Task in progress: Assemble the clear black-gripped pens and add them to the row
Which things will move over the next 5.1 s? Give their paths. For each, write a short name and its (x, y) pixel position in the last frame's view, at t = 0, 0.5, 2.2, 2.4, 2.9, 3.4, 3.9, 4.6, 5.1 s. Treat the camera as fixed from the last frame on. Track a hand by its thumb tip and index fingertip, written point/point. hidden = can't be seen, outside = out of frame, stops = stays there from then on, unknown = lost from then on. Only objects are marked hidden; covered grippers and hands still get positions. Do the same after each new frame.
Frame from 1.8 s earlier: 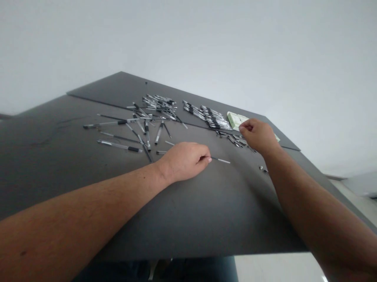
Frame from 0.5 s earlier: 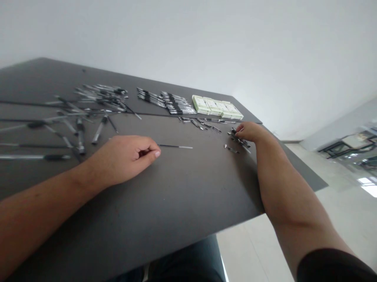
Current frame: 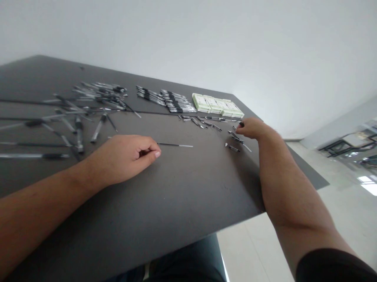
clear pen barrel with black grip: (242, 125) hidden (179, 154) (187, 143) (184, 142) (184, 143) (184, 143) (184, 143) (176, 145)
thin black ink refill: (241, 142) hidden (150, 146) (151, 133) (140, 121) (143, 124) (144, 126) (146, 127) (167, 142)
left hand: (159, 153)/(157, 155) (158, 154)/(157, 156) (164, 152)/(159, 157) (152, 128)/(149, 129) (131, 107)/(139, 118) (136, 112)/(143, 122) (139, 112)/(143, 123) (140, 116)/(146, 124) (162, 146)/(167, 135)

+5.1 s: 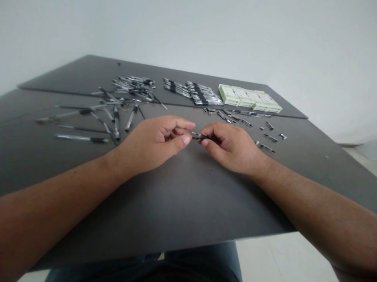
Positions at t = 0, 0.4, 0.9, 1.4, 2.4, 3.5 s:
clear pen barrel with black grip: (205, 139) (210, 132) (211, 127) (206, 137) (190, 140) (202, 142)
thin black ink refill: (194, 135) (202, 128) (208, 122) (208, 131) (193, 134) (205, 136)
left hand: (189, 138)/(194, 128) (180, 127)/(184, 120) (172, 127)/(176, 124) (186, 148)/(189, 143) (191, 149)/(182, 151) (194, 152)/(185, 156)
right hand: (204, 142)/(199, 141) (205, 134)/(201, 135) (208, 130)/(204, 130) (203, 138)/(200, 137) (259, 132)/(261, 134) (201, 148)/(201, 144)

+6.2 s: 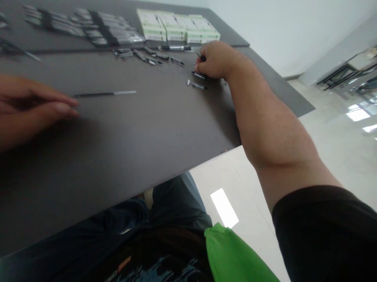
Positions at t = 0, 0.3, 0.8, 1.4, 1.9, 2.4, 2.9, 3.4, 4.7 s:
clear pen barrel with black grip: (202, 57) (208, 56) (212, 56) (214, 54) (215, 54) (209, 60) (201, 61) (222, 38) (197, 68)
right hand: (198, 69)/(200, 69) (200, 68)/(205, 72) (200, 66)/(209, 70) (201, 64)/(211, 69) (201, 64)/(212, 68) (200, 68)/(206, 73) (192, 72)/(194, 74) (211, 46)/(211, 51) (193, 86)/(192, 82)

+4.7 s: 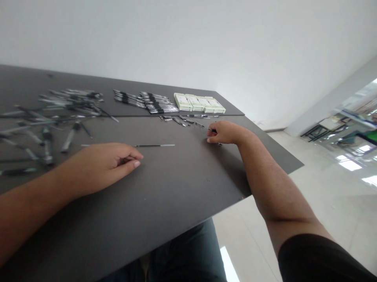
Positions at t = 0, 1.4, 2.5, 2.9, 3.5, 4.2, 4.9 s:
clear pen barrel with black grip: (214, 131) (209, 129) (215, 124) (217, 126) (206, 118) (155, 142) (158, 148)
small silver pen tip: hidden hidden hidden (210, 131) (200, 122) (140, 147) (144, 152)
small silver pen tip: hidden (200, 134) (175, 132) (175, 132) (175, 132) hidden hidden
left hand: (138, 160)/(139, 160) (138, 161)/(140, 160) (139, 162)/(142, 161) (140, 163)/(142, 161) (141, 160)/(145, 158) (144, 149)/(146, 148) (148, 154)/(143, 160)
right hand: (210, 141)/(209, 138) (206, 133)/(206, 133) (212, 129)/(211, 129) (211, 131)/(208, 130) (198, 121)/(198, 122) (139, 147)/(140, 146) (147, 154)/(143, 152)

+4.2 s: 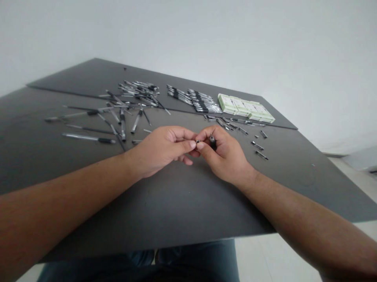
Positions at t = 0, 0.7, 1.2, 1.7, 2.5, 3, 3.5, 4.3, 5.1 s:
clear pen barrel with black grip: (213, 142) (213, 148) (210, 144) (205, 147) (207, 150) (207, 152) (207, 152) (203, 149) (202, 149)
small silver pen tip: (197, 143) (198, 149) (190, 140) (193, 143) (195, 147) (194, 148) (192, 147) stops
left hand: (203, 147)/(201, 146) (204, 152)/(196, 156) (190, 140)/(187, 141) (190, 143)/(188, 144) (190, 147)/(190, 146) (190, 148)/(189, 147) (190, 150)/(191, 146) (189, 147)/(187, 149) (189, 147)/(187, 149)
right hand: (197, 144)/(198, 143) (200, 151)/(198, 149) (209, 146)/(198, 146) (205, 150)/(194, 145) (206, 152)/(201, 149) (205, 154)/(203, 152) (205, 156)/(202, 151) (207, 150)/(202, 151) (207, 151)/(205, 152)

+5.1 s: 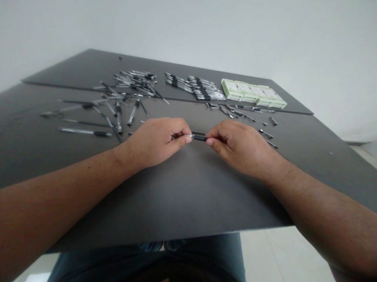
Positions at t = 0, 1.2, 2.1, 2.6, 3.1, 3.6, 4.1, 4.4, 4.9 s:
clear pen barrel with black grip: (203, 139) (204, 141) (204, 143) (216, 125) (240, 115) (243, 113) (236, 114) (218, 134) (215, 126)
small silver pen tip: (191, 136) (192, 138) (191, 140) (203, 117) (231, 109) (235, 108) (228, 100) (209, 119) (205, 120)
clear pen cap with black clip: hidden hidden hidden hidden hidden (237, 119) (221, 125) (199, 147) (188, 121)
left hand: (188, 137)/(187, 139) (189, 139)/(188, 142) (188, 141)/(185, 145) (187, 139)/(185, 135) (188, 141)/(187, 137) (188, 143)/(187, 140) (189, 142)/(194, 133) (195, 148)/(202, 147) (181, 120)/(181, 121)
right hand: (209, 141)/(207, 142) (208, 143)/(206, 145) (205, 147)/(204, 149) (218, 130)/(212, 128) (239, 119)/(233, 117) (240, 120)/(239, 120) (224, 128)/(226, 123) (203, 152)/(208, 146) (215, 128)/(209, 132)

